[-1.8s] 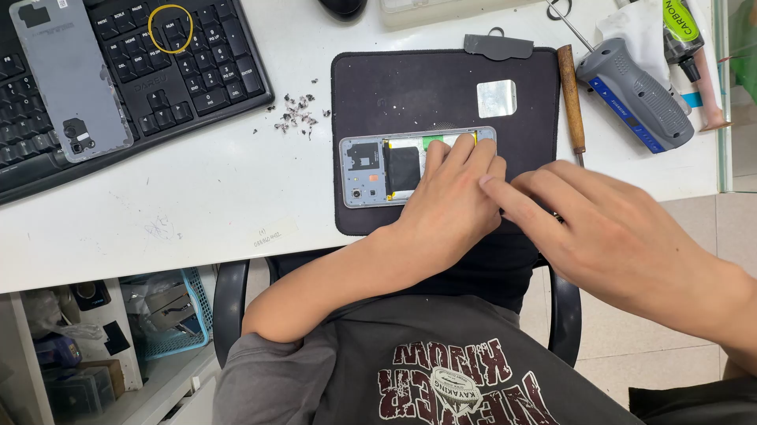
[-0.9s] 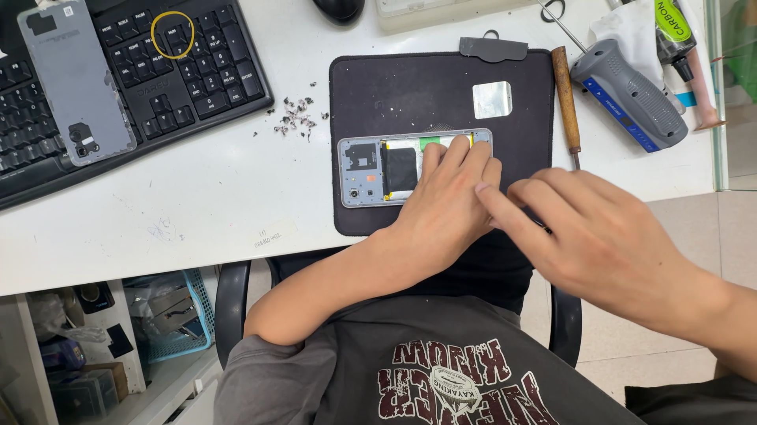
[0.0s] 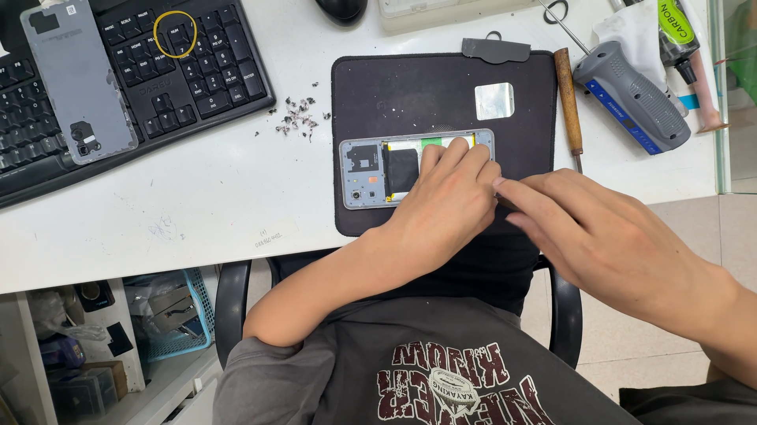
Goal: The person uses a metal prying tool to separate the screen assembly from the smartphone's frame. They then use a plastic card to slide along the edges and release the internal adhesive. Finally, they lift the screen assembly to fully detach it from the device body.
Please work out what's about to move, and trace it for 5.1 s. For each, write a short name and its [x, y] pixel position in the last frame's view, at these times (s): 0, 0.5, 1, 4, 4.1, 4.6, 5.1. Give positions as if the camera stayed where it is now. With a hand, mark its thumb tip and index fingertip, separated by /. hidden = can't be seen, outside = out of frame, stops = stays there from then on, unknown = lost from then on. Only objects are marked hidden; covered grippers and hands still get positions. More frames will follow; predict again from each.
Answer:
opened smartphone with exposed battery: [416, 169] [419, 167] [423, 166] [432, 166] [432, 166] [422, 164] [420, 167]
small gold precision screwdriver: hidden [578, 197] [610, 165] [616, 161] [616, 168] [541, 181] hidden
left hand: [483, 203]/[486, 189] [490, 210]/[493, 193] [492, 209]/[489, 206] unknown
right hand: [517, 226]/[505, 179] [563, 202]/[586, 149] [604, 159]/[637, 123] [607, 156]/[651, 121] [604, 162]/[658, 127] [521, 186]/[565, 148] [486, 206]/[507, 182]

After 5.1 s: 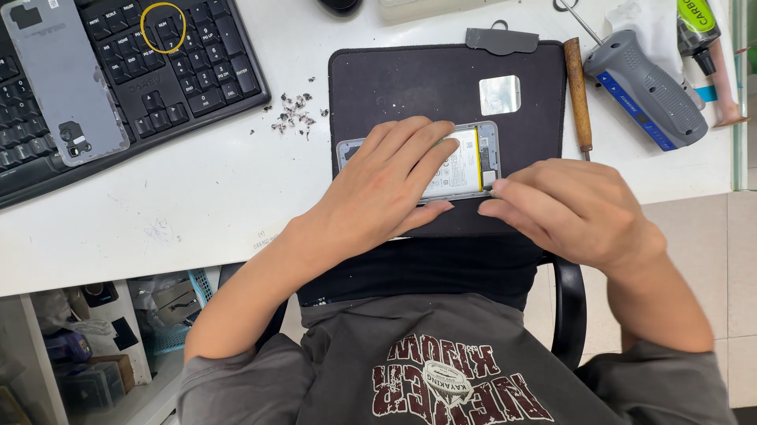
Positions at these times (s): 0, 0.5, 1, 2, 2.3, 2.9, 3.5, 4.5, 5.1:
opened smartphone with exposed battery: [419, 165] [418, 165] [416, 165] [414, 163] [414, 163] [414, 162] [412, 163] [413, 157] [415, 144]
small gold precision screwdriver: hidden hidden hidden hidden hidden hidden hidden [598, 193] [624, 186]
left hand: [442, 208]/[452, 141] [439, 208]/[451, 141] [437, 205]/[452, 139] [487, 203]/[486, 172] [484, 193]/[481, 176] [482, 192]/[476, 179] [479, 195]/[476, 179] [466, 182]/[468, 178] [477, 182]/[477, 173]
right hand: [487, 205]/[509, 182] [518, 215]/[492, 194] [507, 204]/[476, 161] [513, 216]/[488, 171] [511, 229]/[486, 174] [510, 225]/[488, 178] [516, 217]/[492, 181] [571, 174]/[612, 131] [581, 171]/[628, 132]

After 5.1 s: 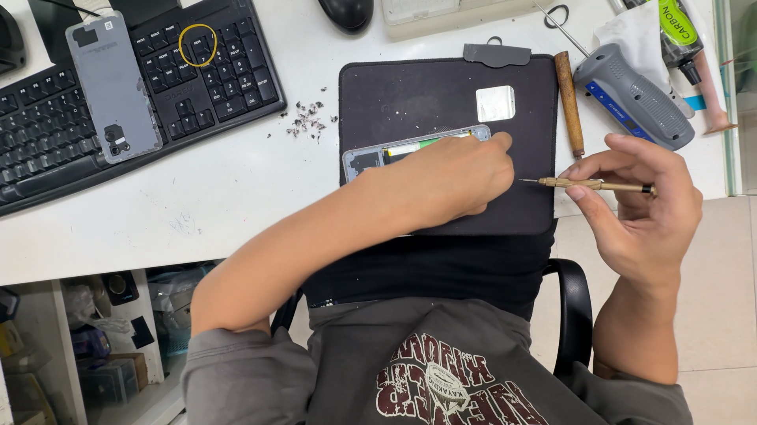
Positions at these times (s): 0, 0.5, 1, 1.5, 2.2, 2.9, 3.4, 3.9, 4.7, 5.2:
opened smartphone with exposed battery: [414, 153] [424, 173] [424, 173] [431, 175] [431, 162] [497, 177] [425, 179] [423, 177] stops
small gold precision screwdriver: [591, 184] [588, 181] [610, 166] [561, 85] [556, 91] stops
gray and blue electric glue remover: [633, 99] [633, 99] [633, 99] [633, 99] [633, 99] [633, 99] [633, 99] [633, 99] [616, 67] [689, 29]
wooden-handled blade tool: [569, 105] [569, 105] [569, 105] [572, 80] [566, 79] stops
right hand: [572, 182]/[613, 143] [569, 180]/[612, 140] [598, 162]/[633, 141] [545, 148]/[541, 120] [536, 120]/[532, 102] [506, 181]/[513, 150] [576, 122]/[583, 91] outside [606, 64]/[642, 13] [700, 38]/outside

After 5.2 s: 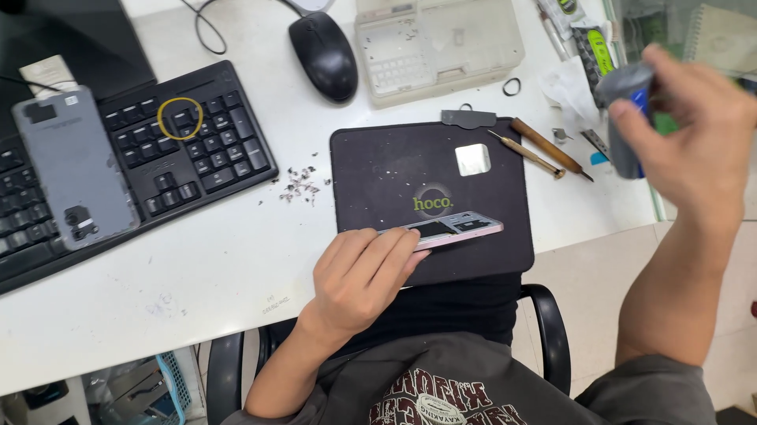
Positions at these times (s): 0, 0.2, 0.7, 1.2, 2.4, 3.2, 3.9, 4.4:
gray and blue electric glue remover: [627, 116] [656, 77] [577, 61] [571, 90] stops
silver SIM ejector pin: hidden hidden hidden hidden [503, 219] [479, 215] [470, 216] hidden
left hand: [422, 249]/[410, 233] [423, 251]/[410, 232] [424, 249]/[411, 230] [426, 248]/[413, 229] [425, 232]/[420, 215] stops
right hand: [619, 114]/[642, 65] [647, 90]/[672, 36] [566, 85]/[565, 50] [571, 154]/[566, 140] [513, 228]/[518, 211] [490, 218]/[490, 206] [493, 220]/[479, 214] [500, 212]/[484, 208]

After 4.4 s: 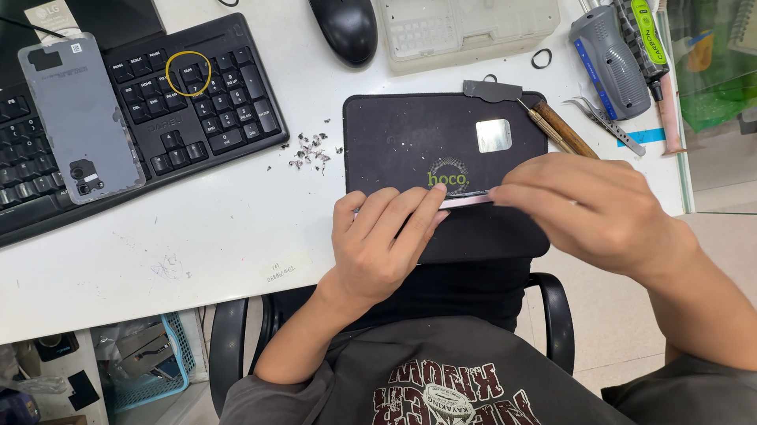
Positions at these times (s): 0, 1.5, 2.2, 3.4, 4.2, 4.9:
small SIM card tray: hidden hidden hidden hidden [406, 11] [434, 10]
right hand: [521, 192]/[505, 187] [525, 207]/[530, 191] [554, 219]/[502, 189] [536, 199]/[522, 181] [422, 11]/[431, 5] [530, 170]/[522, 156]

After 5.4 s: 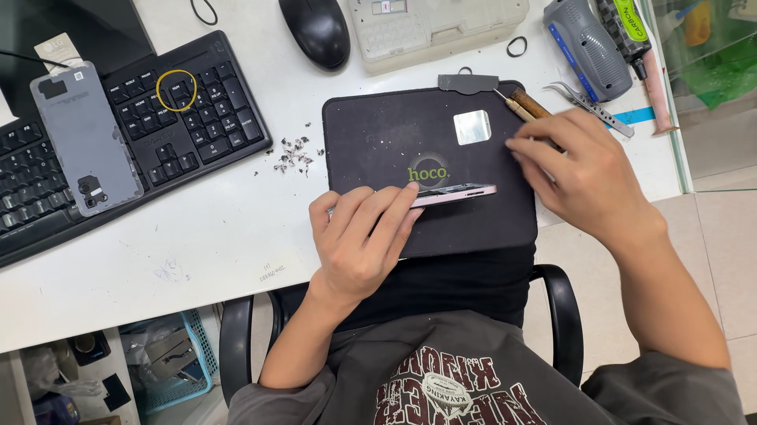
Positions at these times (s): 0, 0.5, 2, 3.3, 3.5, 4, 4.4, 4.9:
thin square metal pry card: [472, 126] [475, 132] [499, 215] [485, 200] [482, 203] [483, 207] [480, 205] [471, 209]
right hand: [518, 156]/[513, 143] [479, 144]/[485, 113] [495, 204]/[507, 198] [498, 199]/[487, 188] [495, 204]/[480, 187] [487, 197]/[484, 188] [482, 191]/[478, 183] [491, 202]/[470, 190]

